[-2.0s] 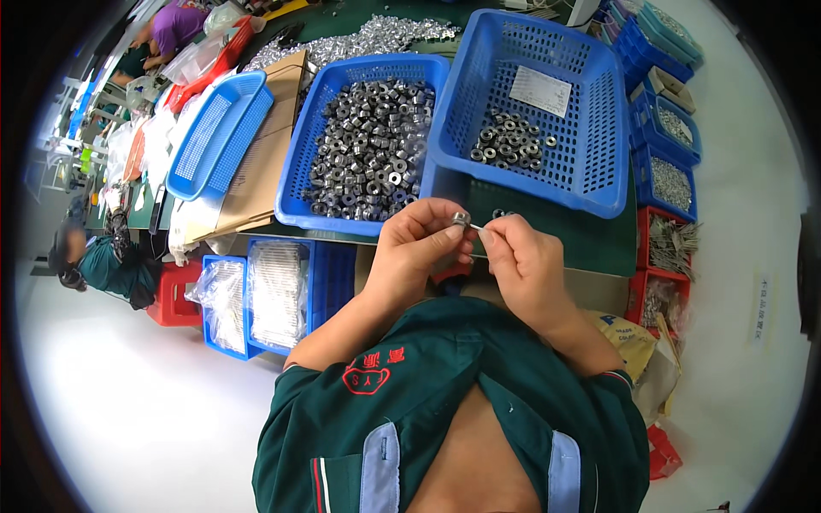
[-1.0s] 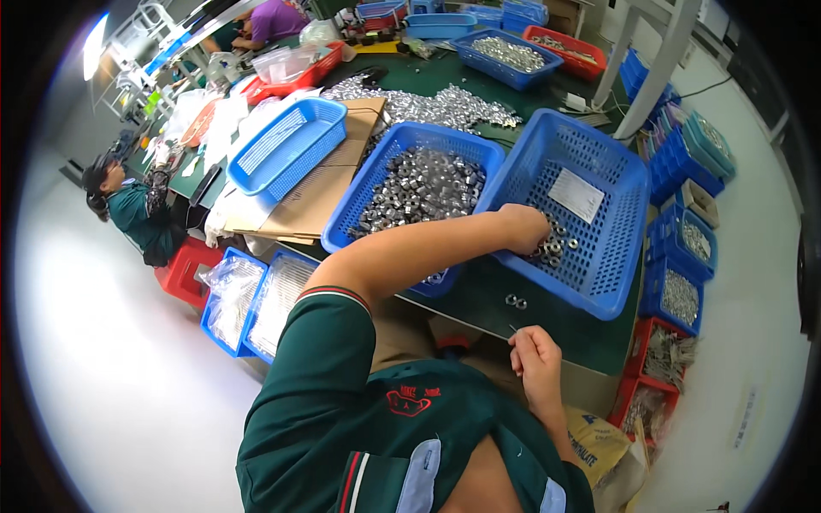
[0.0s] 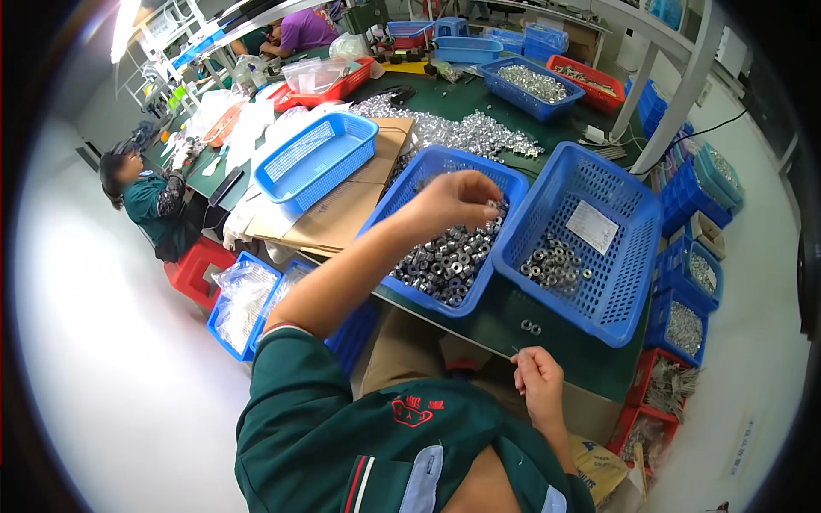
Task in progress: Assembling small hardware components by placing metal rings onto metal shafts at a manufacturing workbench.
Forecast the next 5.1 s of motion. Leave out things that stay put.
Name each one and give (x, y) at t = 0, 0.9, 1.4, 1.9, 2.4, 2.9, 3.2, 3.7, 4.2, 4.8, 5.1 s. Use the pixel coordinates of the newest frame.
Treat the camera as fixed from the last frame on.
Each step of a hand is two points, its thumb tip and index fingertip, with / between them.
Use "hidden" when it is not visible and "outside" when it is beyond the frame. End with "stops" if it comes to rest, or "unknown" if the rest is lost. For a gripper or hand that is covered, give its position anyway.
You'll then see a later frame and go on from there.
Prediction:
thin metal pin tool with small handle: (517, 350) (517, 347) (521, 349) (520, 349) (520, 350) (516, 349) (529, 347) (549, 343) (538, 360) (525, 357) (524, 356)
small metal ring: (498, 205) (510, 335) (510, 338) (514, 340) (508, 347) (507, 348) hidden hidden hidden hidden hidden
left hand: (494, 217)/(497, 202) (503, 337)/(512, 320) (503, 341)/(518, 316) (500, 336)/(527, 319) (492, 346)/(525, 316) (491, 349)/(535, 322) (512, 353)/(543, 328) (547, 268)/(557, 270) (541, 231)/(551, 232) (467, 221)/(475, 210) (466, 218)/(478, 211)
right hand: (522, 354)/(514, 361) (524, 352)/(526, 349) (527, 357)/(530, 354) (532, 349)/(522, 369) (528, 354)/(530, 349) (522, 355)/(527, 351) (526, 351)/(530, 353) (553, 351)/(557, 350) (542, 363)/(543, 361) (530, 360)/(531, 359) (529, 359)/(529, 359)

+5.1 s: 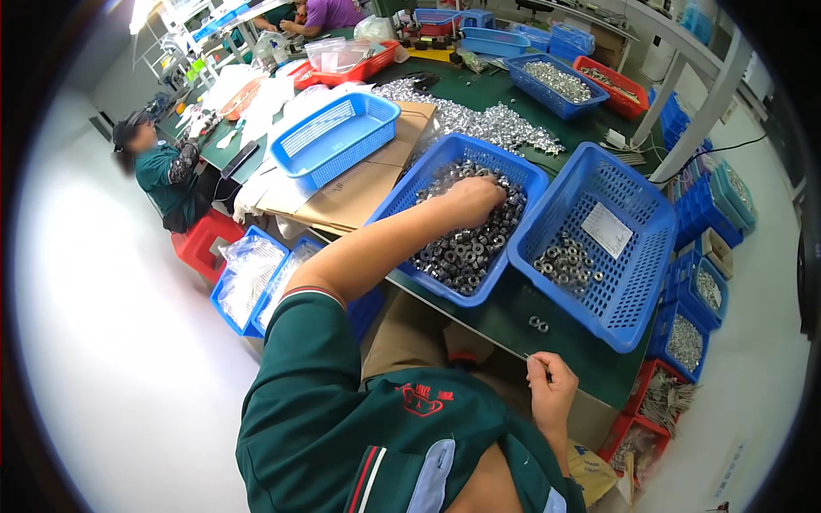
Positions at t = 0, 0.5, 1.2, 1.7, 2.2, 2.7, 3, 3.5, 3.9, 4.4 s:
thin metal pin tool with small handle: (529, 357) (529, 363) (520, 352) (508, 345) (514, 341) (515, 342) (515, 341) (530, 343) (532, 341) (525, 345)
small metal ring: hidden hidden (488, 260) (468, 274) (482, 285) (494, 285) (491, 284) (488, 311) (489, 322) (495, 336)
left hand: (483, 212)/(495, 205) (488, 213)/(496, 208) (482, 265)/(490, 254) (460, 280)/(469, 264) (477, 290)/(485, 275) (485, 289)/(496, 279) (482, 289)/(492, 272) (478, 311)/(486, 298) (479, 320)/(489, 309) (487, 335)/(497, 325)
right hand: (534, 360)/(533, 360) (533, 365)/(532, 365) (524, 356)/(522, 355) (513, 349)/(511, 347) (519, 344)/(517, 343) (519, 346)/(518, 342) (519, 344)/(519, 341) (527, 344)/(527, 333) (527, 345)/(533, 335) (516, 346)/(524, 337)

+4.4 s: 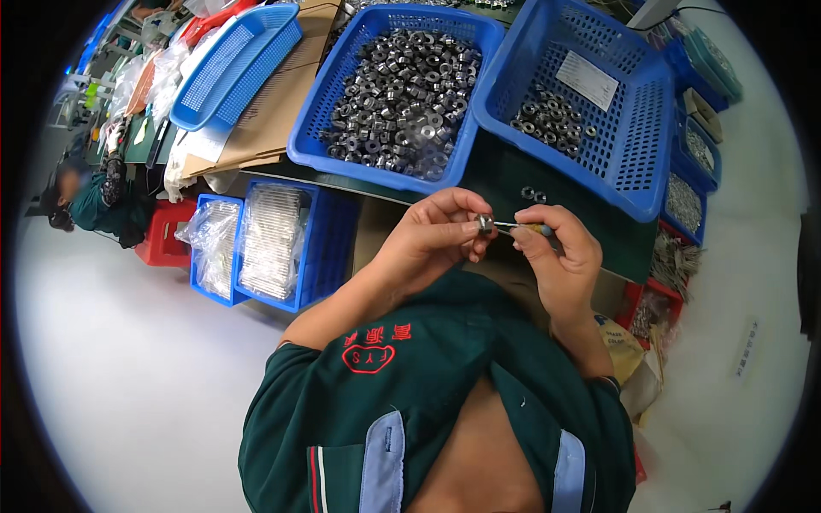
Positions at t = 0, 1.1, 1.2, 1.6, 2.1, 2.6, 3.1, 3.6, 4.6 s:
thin metal pin tool with small handle: (526, 227) (514, 228) (515, 228) (517, 231) (509, 226) (524, 219) (573, 207) (549, 216) (546, 212)
small metal ring: (485, 223) (487, 235) (488, 236) (488, 223) (493, 210) (516, 207) hidden hidden hidden
left hand: (474, 224)/(484, 209) (480, 231)/(488, 226) (480, 230)/(489, 225) (477, 218)/(488, 214) (483, 212)/(490, 202) (508, 213)/(508, 196) (557, 144)/(561, 130) (539, 101)/(545, 99) (410, 83)/(415, 75)
right hand: (514, 231)/(522, 217) (504, 229)/(515, 225) (504, 227)/(518, 227) (512, 230)/(522, 228) (511, 229)/(523, 232) (534, 220)/(527, 257) (569, 214)/(578, 222) (553, 221)/(560, 228) (550, 217)/(559, 224)

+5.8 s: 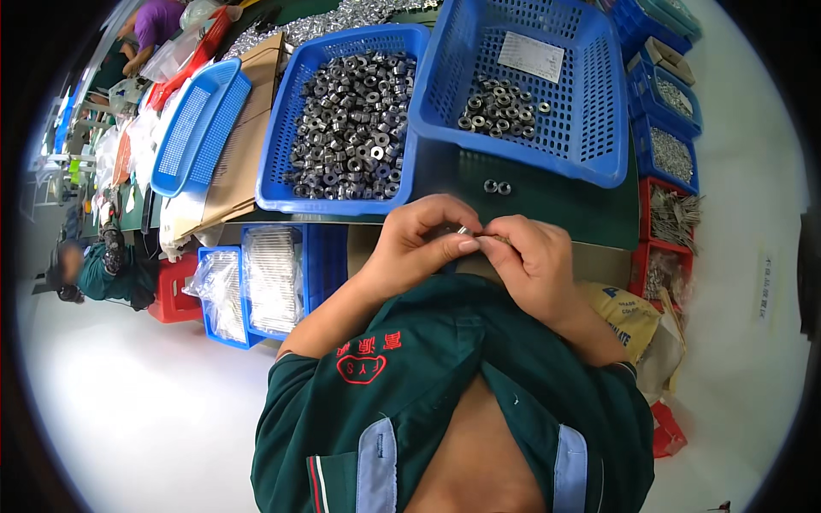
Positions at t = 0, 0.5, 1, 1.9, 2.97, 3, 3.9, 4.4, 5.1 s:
thin metal pin tool with small handle: (488, 236) (502, 234) (486, 239) (534, 188) (523, 194) (523, 195) (502, 209) (480, 211) (471, 212)
small metal ring: hidden hidden hidden hidden hidden hidden (464, 188) (460, 204) (454, 205)
left hand: (469, 235)/(469, 223) (471, 238)/(460, 218) (472, 247)/(460, 225) (499, 135)/(503, 122) (383, 71)/(385, 56) (387, 70)/(388, 56) (447, 188)/(463, 170) (454, 208)/(463, 190) (447, 210)/(454, 191)
right hand: (484, 239)/(493, 232) (495, 232)/(500, 230) (485, 241)/(492, 241) (540, 195)/(543, 193) (529, 199)/(534, 199) (529, 200)/(535, 200) (500, 210)/(505, 204) (494, 213)/(500, 211) (477, 217)/(488, 218)

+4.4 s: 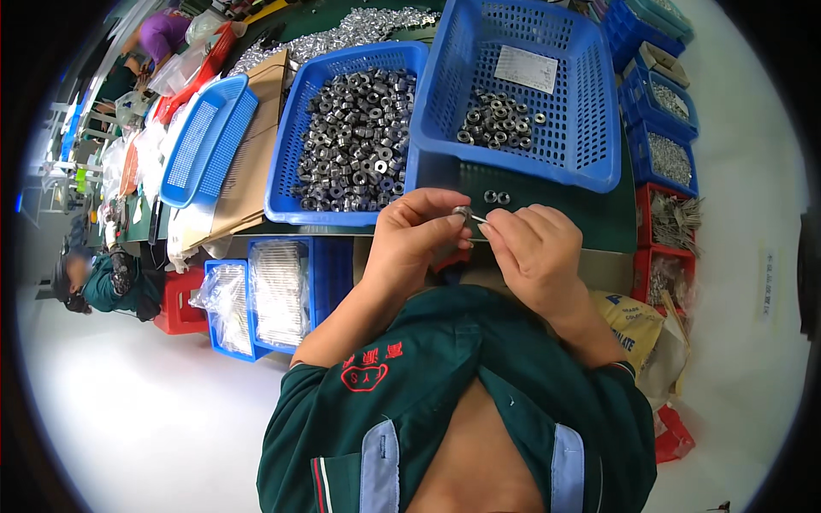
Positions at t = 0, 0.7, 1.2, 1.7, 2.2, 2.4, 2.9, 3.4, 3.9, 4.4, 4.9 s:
thin metal pin tool with small handle: (481, 221) (472, 222) (478, 229) (495, 233) (488, 233) (491, 224) (515, 204) (522, 210) stops
small metal ring: (462, 214) (456, 216) (466, 239) (468, 229) (470, 230) (476, 222) hidden hidden hidden hidden hidden
left hand: (456, 219)/(464, 201) (450, 221)/(456, 203) (458, 245)/(467, 229) (454, 226)/(463, 213) (466, 235)/(468, 220) (468, 230)/(472, 215) (486, 133)/(497, 122) (490, 105)/(494, 103) (380, 99)/(389, 84) (381, 95)/(376, 78) (418, 196)/(417, 170)
right hand: (494, 222)/(500, 220) (478, 227)/(489, 227) (488, 230)/(498, 224) (492, 239)/(503, 235) (495, 234)/(501, 235) (498, 220)/(498, 241) (522, 207)/(522, 211) (527, 213)/(531, 216) stops

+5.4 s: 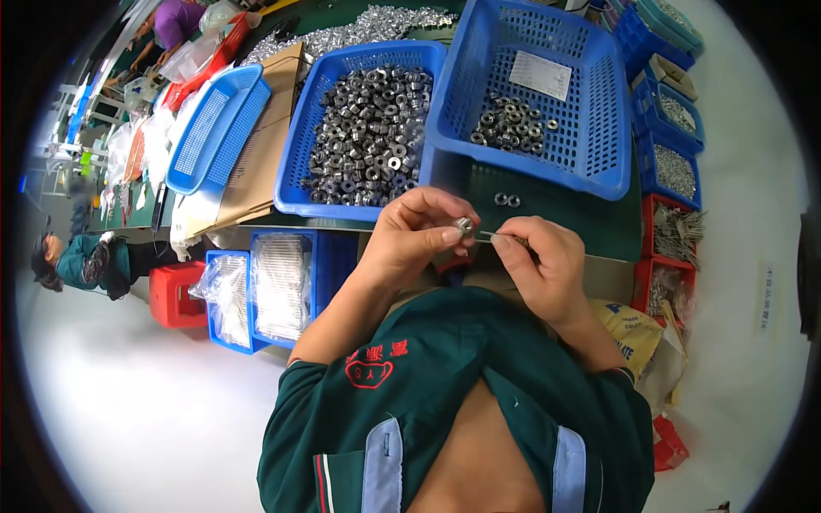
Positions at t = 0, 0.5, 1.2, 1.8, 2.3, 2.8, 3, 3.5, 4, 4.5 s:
thin metal pin tool with small handle: (494, 235) (482, 239) (488, 230) (501, 230) (488, 230) (497, 230) (511, 226) (544, 201) (536, 212) (531, 211)
small metal ring: (464, 226) (466, 238) (475, 229) (469, 221) (470, 224) (487, 225) (498, 219) hidden hidden hidden
left hand: (456, 232)/(456, 212) (460, 240)/(466, 227) (466, 233)/(479, 216) (459, 218)/(469, 205) (465, 227)/(467, 209) (474, 230)/(481, 215) (490, 227)/(497, 210) (504, 121)/(511, 109) (487, 94)/(494, 89) (397, 96)/(401, 84)
right hand: (500, 239)/(506, 236) (496, 242)/(501, 245) (501, 227)/(506, 233) (504, 234)/(514, 231) (496, 237)/(506, 238) (509, 225)/(504, 251) (517, 233)/(516, 232) (551, 205)/(550, 212) (539, 216)/(543, 215) (537, 215)/(541, 216)

